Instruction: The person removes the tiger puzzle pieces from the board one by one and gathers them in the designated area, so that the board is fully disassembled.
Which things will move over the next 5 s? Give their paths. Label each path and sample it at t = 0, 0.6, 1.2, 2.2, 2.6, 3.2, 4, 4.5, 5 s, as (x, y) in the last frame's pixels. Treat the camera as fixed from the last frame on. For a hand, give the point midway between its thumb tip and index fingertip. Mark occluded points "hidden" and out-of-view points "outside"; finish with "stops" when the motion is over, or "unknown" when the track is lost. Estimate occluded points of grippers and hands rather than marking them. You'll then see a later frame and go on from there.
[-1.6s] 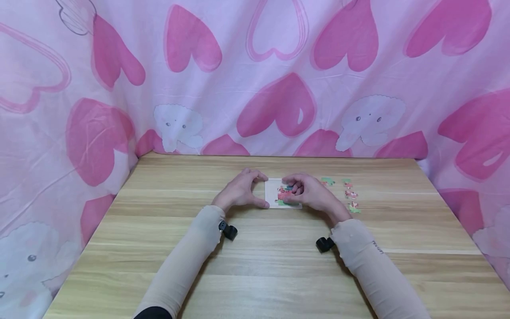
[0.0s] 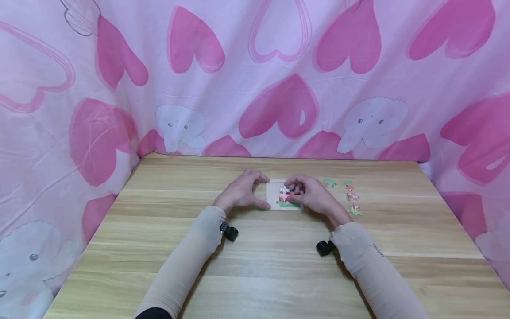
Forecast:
pink and white puzzle piece: (284, 193) (284, 192) (292, 179) (332, 190) (330, 194) stops
right hand: (287, 193) (286, 191) (295, 180) (336, 189) (335, 194) (334, 194) (334, 194) (332, 189) (321, 167)

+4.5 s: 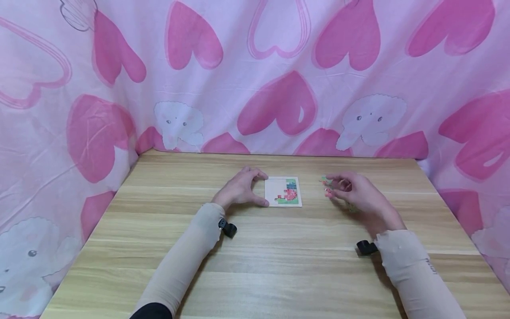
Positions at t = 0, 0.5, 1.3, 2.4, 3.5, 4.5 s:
right hand: (330, 187) (319, 164) (295, 178) (284, 196) (283, 201) (285, 196)

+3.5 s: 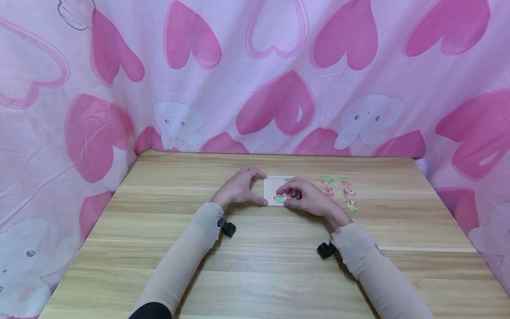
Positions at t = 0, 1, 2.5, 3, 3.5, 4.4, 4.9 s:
green and orange edge puzzle piece: (280, 198) (281, 194) (334, 180) (333, 200) (332, 207) stops
right hand: (282, 200) (283, 195) (339, 179) (339, 199) (337, 205) (336, 205) (337, 198)

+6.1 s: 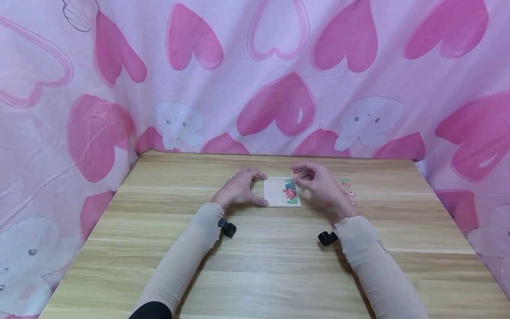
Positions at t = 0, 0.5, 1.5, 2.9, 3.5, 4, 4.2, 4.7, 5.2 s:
green and blue corner puzzle piece: (289, 183) (289, 183) (291, 185) (293, 183) (293, 186) (294, 186) (297, 180) (312, 168) (311, 174)
right hand: (294, 176) (287, 186) (287, 188) (296, 176) (297, 186) (299, 186) (302, 181) (317, 169) (316, 174)

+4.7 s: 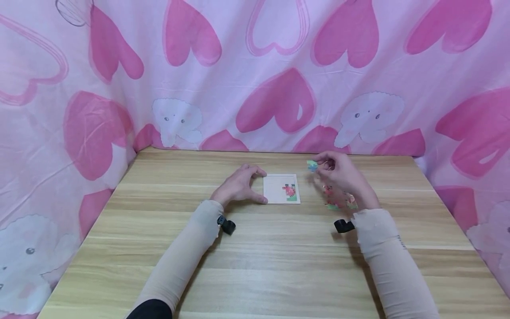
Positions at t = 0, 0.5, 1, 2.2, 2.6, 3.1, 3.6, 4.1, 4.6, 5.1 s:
green and blue corner puzzle piece: (312, 166) (310, 172) (308, 177) stops
right hand: (317, 166) (315, 172) (313, 177) (312, 178) (313, 171) (308, 166) (294, 179) (289, 187) stops

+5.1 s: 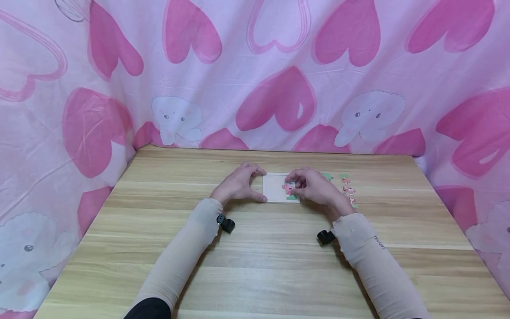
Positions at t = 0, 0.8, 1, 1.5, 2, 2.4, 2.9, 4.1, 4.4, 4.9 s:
red and teal edge puzzle piece: (289, 187) (290, 179) (294, 172) (312, 165) (310, 186) (307, 189) (307, 189) (307, 190) (307, 190) hidden
right hand: (290, 188) (292, 179) (296, 174) (315, 166) (315, 184) (312, 189) (312, 189) (307, 176) (304, 174) (295, 185)

